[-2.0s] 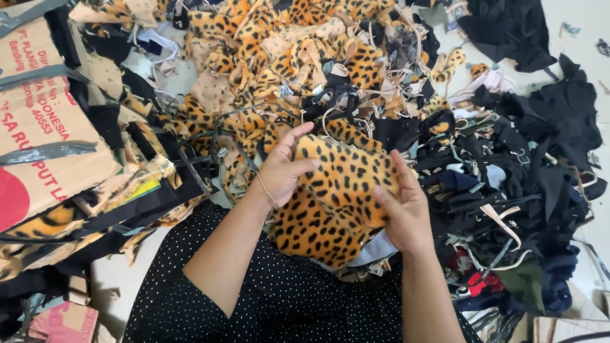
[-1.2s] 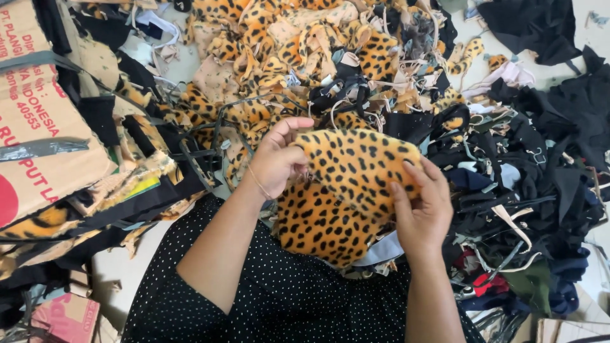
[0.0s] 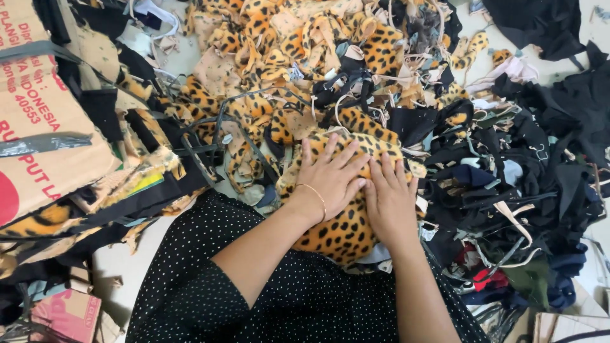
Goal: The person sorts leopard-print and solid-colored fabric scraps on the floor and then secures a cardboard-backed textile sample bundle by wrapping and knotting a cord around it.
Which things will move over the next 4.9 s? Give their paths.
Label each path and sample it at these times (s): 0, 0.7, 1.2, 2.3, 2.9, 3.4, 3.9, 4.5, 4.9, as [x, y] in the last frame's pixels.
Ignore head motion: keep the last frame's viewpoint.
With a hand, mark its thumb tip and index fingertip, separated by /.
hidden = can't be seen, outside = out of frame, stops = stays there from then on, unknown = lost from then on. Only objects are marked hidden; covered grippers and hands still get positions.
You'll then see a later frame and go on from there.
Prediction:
wide leopard-print fabric piece: [355, 157] [367, 170] stops
long leopard-print fabric strip: [364, 122] [373, 109] [355, 117] [448, 234] [467, 247] [465, 262] [460, 241] [460, 235] [463, 235]
left hand: [362, 180]/[368, 155] [363, 181]/[368, 157] [364, 182]/[369, 158] [372, 181]/[377, 157] [417, 240]/[408, 203] [418, 270]/[426, 232] [402, 266]/[405, 220] [397, 269]/[420, 257] [393, 273]/[409, 250]
right hand: [368, 183]/[371, 159] [393, 110]/[399, 111] [382, 127]/[394, 118] [433, 286]/[439, 253] [438, 293]/[431, 266] [471, 225]/[441, 206] [453, 203]/[462, 179] [440, 203]/[452, 181] [451, 199]/[458, 182]

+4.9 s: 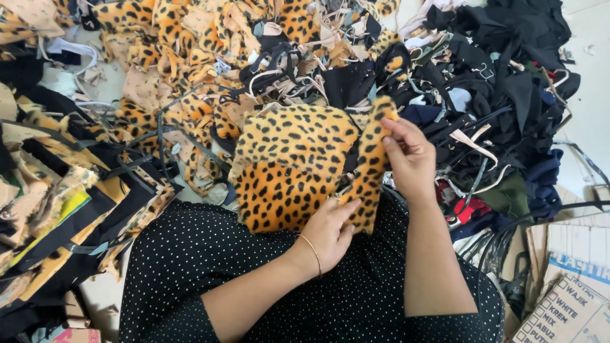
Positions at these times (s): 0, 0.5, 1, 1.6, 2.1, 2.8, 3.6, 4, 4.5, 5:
right hand: [385, 140]/[384, 121] [383, 144]/[377, 119] [387, 142]/[382, 141] [372, 137]/[377, 133] [371, 138]/[395, 104] [376, 163]/[373, 152] [377, 142]/[376, 138] [374, 134]/[370, 131] [371, 134]/[365, 127] [364, 139]/[371, 132]

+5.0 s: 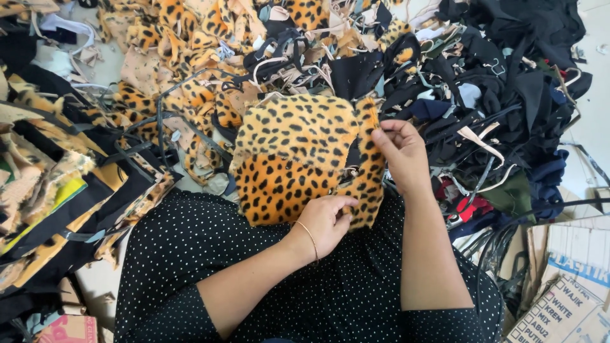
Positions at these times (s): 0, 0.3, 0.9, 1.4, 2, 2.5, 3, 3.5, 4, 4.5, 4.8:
long leopard-print fabric strip: [370, 162] [370, 164] [378, 163] [380, 163] [372, 162] [366, 158] [358, 154] [368, 154] [368, 151] [342, 135] [323, 172]
left hand: [350, 218]/[359, 204] [347, 216]/[359, 204] [349, 218]/[363, 207] [349, 219]/[361, 207] [354, 224]/[366, 203] [349, 226]/[361, 197] [368, 205]/[383, 190] [361, 213]/[371, 176] [357, 214]/[371, 180] [363, 208]/[366, 167] [344, 175]/[342, 133]
right hand: [375, 133]/[382, 126] [386, 131]/[390, 122] [403, 127]/[402, 113] [384, 130]/[409, 114] [373, 123]/[399, 95] [407, 108]/[409, 102] [409, 119]/[404, 122] [375, 166]/[373, 169] [389, 140]/[392, 137] [378, 131]/[388, 105] [365, 101]/[364, 88]

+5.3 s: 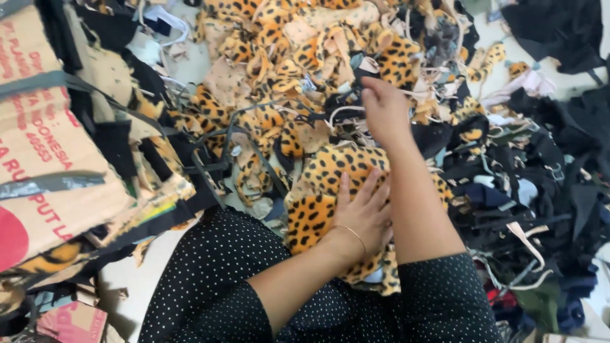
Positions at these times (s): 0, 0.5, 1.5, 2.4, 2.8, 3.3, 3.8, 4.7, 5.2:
leopard-print scrap with tan backing: [313, 135] [294, 97] [433, 193] [422, 249] [424, 239] [425, 238] [418, 235] [418, 216] [418, 217]
small leopard-print fabric scrap: hidden hidden hidden hidden hidden hidden hidden [317, 140] [281, 122]
left hand: [390, 221]/[402, 191] [399, 211]/[410, 192] [403, 218]/[398, 186] [434, 261]/[442, 227] [427, 264]/[436, 234] [411, 269]/[426, 254] [419, 264]/[429, 232] [401, 253]/[404, 233] [297, 128]/[296, 111]
right hand: [368, 93]/[363, 82] [286, 124]/[283, 119] [457, 211]/[452, 190] [437, 253]/[434, 231] [445, 253]/[458, 223] [445, 242]/[472, 210] [458, 232]/[468, 226] [412, 236]/[423, 219] [316, 179]/[309, 165]

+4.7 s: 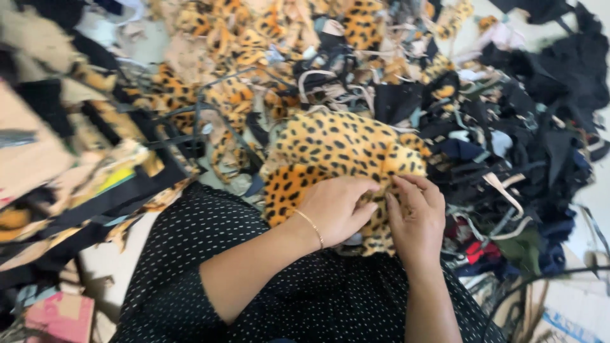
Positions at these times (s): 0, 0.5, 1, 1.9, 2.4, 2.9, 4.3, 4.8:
small leopard-print fabric scrap: [278, 103] [247, 93] [228, 86] [321, 189] [343, 243] [339, 256] [346, 206] [347, 205]
left hand: [372, 209]/[375, 191] [256, 92]/[252, 74] [194, 72]/[187, 66] [302, 197]/[302, 174] [343, 255]/[349, 238] [334, 257]/[324, 233] [317, 212]/[322, 207] [337, 209]/[341, 193]
right hand: [385, 195]/[394, 176] [280, 143]/[271, 128] [232, 110]/[230, 102] [348, 173]/[341, 179] [382, 243]/[367, 234] [367, 277]/[374, 252] [392, 233]/[411, 218] [386, 233]/[399, 216]

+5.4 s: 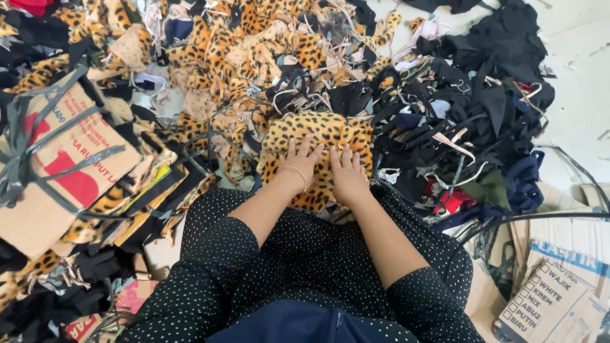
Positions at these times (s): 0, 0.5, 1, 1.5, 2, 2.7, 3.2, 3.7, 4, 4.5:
cardboard sheet with round logo: [482, 305] [482, 305] [482, 305] [482, 305] [483, 287] [588, 205] [387, 130] [332, 161] [325, 154] [324, 154]
left hand: [313, 179]/[320, 145] [308, 169]/[321, 144] [352, 179]/[344, 140] [468, 249]/[484, 210] [465, 251]/[476, 214] [510, 224]/[507, 188] [357, 142]/[351, 131] [292, 165]/[280, 148] [277, 172]/[264, 147] [325, 172]/[321, 139]
right hand: [346, 187]/[334, 148] [342, 180]/[333, 146] [382, 182]/[391, 149] [465, 230]/[479, 219] [466, 270]/[488, 256] [540, 213]/[547, 207] [459, 173]/[458, 162] [378, 193]/[381, 183] [376, 187]/[385, 168] [373, 186]/[381, 169]

